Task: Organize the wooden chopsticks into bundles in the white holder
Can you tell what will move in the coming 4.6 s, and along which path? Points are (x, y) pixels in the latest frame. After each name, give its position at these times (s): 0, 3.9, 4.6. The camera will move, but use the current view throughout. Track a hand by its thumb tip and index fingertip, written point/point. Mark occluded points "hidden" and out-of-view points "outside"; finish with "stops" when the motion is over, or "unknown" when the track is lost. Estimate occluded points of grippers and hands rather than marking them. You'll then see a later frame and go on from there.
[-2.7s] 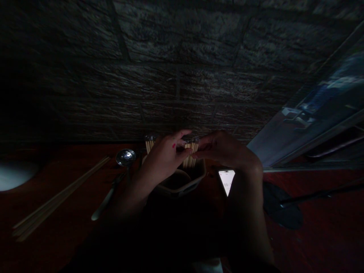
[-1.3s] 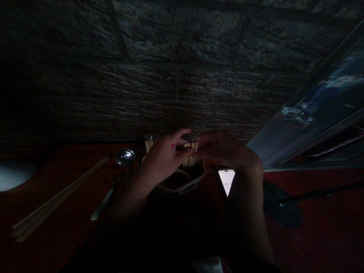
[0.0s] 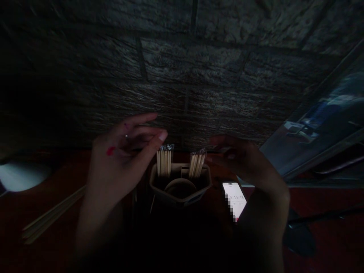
bundle of plain wooden chopsticks: (59, 212) (28, 195) (153, 194)
left hand: (165, 135)/(159, 116) (75, 172)/(77, 171) (173, 171)/(183, 177)
right hand: (209, 158)/(208, 143) (216, 149)/(217, 151) (176, 151)/(180, 160)

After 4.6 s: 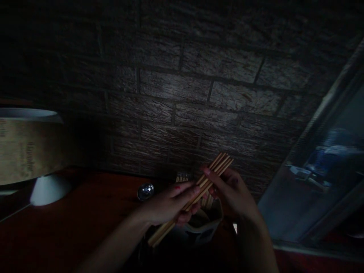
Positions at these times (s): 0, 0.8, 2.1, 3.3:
bundle of plain wooden chopsticks: (192, 199) (199, 213) (184, 244) (184, 240)
left hand: (200, 187)/(205, 196) (208, 202)/(217, 217) (193, 269)/outside outside
right hand: (205, 172)/(205, 180) (206, 178)/(197, 177) (171, 272)/(174, 267) (175, 252)/(171, 246)

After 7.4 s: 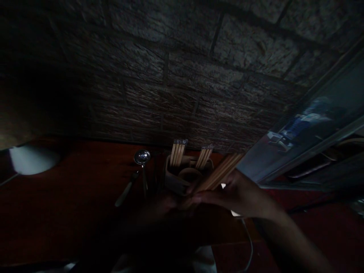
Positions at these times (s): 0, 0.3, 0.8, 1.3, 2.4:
bundle of plain wooden chopsticks: (209, 184) (284, 69) (232, 105) (229, 117) (217, 126)
left hand: (194, 207)/(194, 200) (191, 139)/(193, 133) (165, 112)/(168, 113) (162, 113)/(165, 111) (167, 116)/(170, 113)
right hand: (195, 202)/(187, 194) (252, 92)/(248, 86) (226, 105)/(225, 106) (223, 120)/(226, 119) (210, 133)/(207, 131)

